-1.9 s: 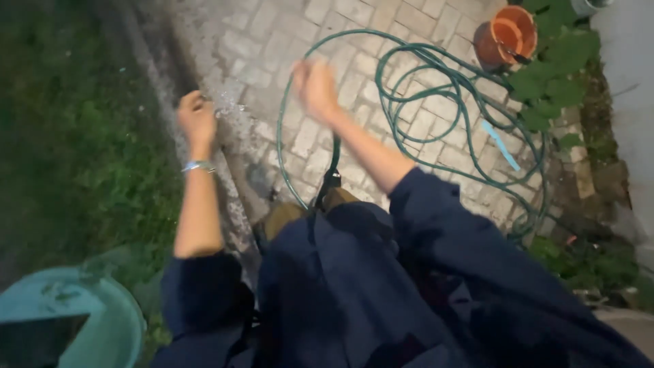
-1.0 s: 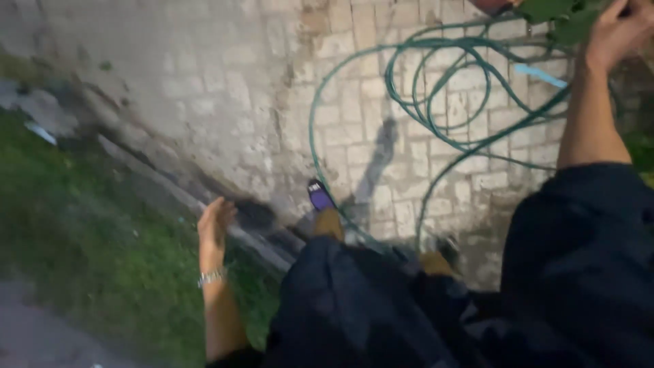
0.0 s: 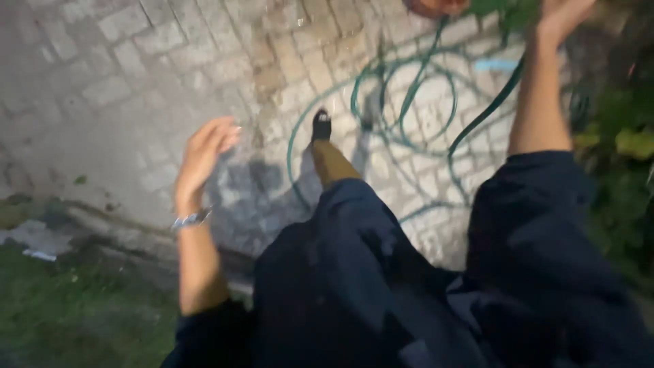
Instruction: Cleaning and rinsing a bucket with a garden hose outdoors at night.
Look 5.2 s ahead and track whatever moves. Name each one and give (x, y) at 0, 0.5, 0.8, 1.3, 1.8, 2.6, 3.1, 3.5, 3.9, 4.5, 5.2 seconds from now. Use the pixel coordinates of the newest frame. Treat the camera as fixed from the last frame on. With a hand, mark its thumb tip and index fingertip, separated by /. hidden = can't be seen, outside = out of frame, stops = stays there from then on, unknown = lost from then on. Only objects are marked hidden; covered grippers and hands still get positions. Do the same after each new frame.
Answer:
green garden hose: (441, 127) (441, 63) (418, 20) outside outside outside outside outside outside outside outside
left hand: (223, 132)/(234, 126) (130, 41)/(150, 46) outside outside outside outside outside outside outside outside outside

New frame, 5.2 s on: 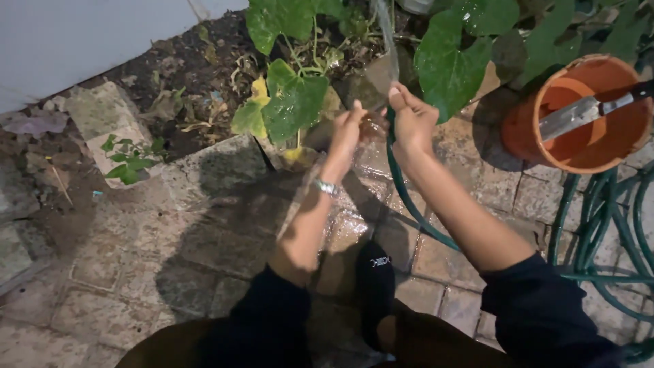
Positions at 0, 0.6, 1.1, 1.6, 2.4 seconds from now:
green garden hose: (591, 220) (411, 218) (391, 211) (359, 210) (323, 223)
left hand: (357, 102)/(372, 112) (372, 125)/(389, 137) (348, 113)/(373, 109) (268, 139)/(271, 130) (205, 98)/(207, 104)
right hand: (391, 91)/(390, 83) (374, 72)/(368, 85) (343, 41)/(340, 45) (246, 126)/(238, 114) (201, 137)/(187, 131)

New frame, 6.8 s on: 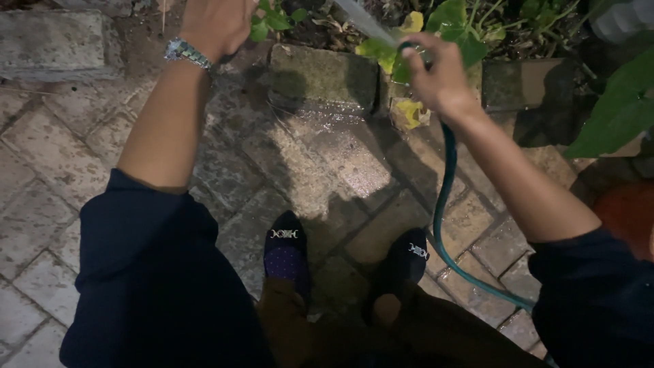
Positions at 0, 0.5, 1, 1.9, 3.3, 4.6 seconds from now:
green garden hose: (439, 213) (446, 218) (460, 221) (475, 227) (490, 236) (514, 229)
right hand: (401, 48)/(395, 37) (443, 56)/(442, 45) (507, 50)/(504, 45) (542, 67)/(536, 61) (592, 90)/(585, 82) outside

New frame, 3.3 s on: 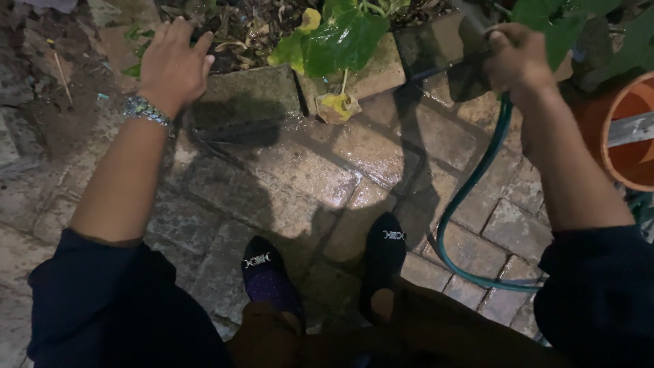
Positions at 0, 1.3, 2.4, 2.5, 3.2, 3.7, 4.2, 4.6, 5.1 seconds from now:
green garden hose: (454, 202) (476, 187) (478, 193) (479, 192) (442, 159) outside outside outside (535, 190)
left hand: (212, 58)/(207, 36) (215, 63)/(213, 35) (218, 63)/(216, 35) (218, 62)/(216, 35) (186, 155)/(179, 142) (299, 65)/(299, 57) (439, 17)/(448, 19) (364, 25)/outside outside
right hand: (499, 35)/(491, 27) outside outside outside (387, 24)/(375, 12) (358, 61)/(345, 35) (459, 73)/(441, 50) (406, 27)/(394, 3) outside

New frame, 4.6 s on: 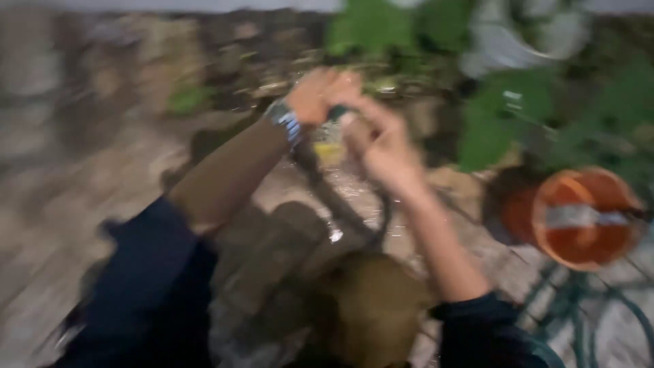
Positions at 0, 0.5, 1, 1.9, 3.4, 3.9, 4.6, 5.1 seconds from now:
green garden hose: (562, 302) (423, 252) (275, 190) (168, 194) (183, 161) (169, 157) stops
left hand: (334, 106)/(357, 83) (290, 80)/(289, 78) (61, 143)/(41, 132) (75, 123)/(86, 131) outside outside outside outside
right hand: (344, 119)/(339, 102) (406, 28)/(400, 42) (98, 20)/(102, 29) (58, 80)/(57, 86) (22, 35)/(26, 36) outside outside outside

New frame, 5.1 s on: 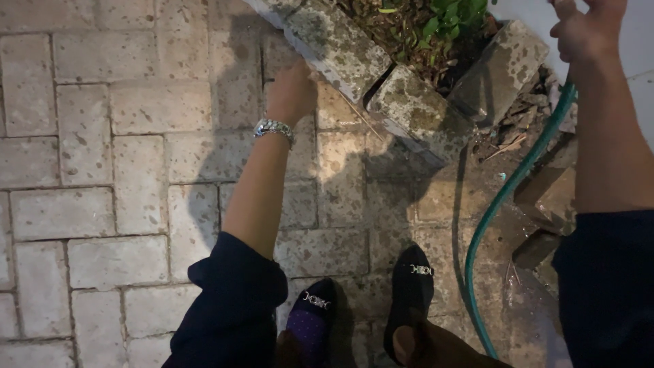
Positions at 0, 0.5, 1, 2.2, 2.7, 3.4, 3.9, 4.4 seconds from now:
green garden hose: (486, 219) (484, 212) (478, 221) (485, 239) (489, 250) (498, 256) (504, 257) (496, 254)
left hand: (311, 82)/(306, 72) (313, 78)/(310, 72) (325, 75)/(319, 67) (330, 79)/(322, 66) (336, 81)/(327, 65) (325, 79)/(321, 71) (329, 79)/(324, 67) (335, 79)/(329, 63)
right hand: outside (552, 4)/(551, 7) (529, 35)/(524, 37) (543, 72)/(540, 74) (518, 106)/(516, 106) (560, 108)/(555, 112) (569, 114)/(564, 115) (530, 113)/(529, 109)

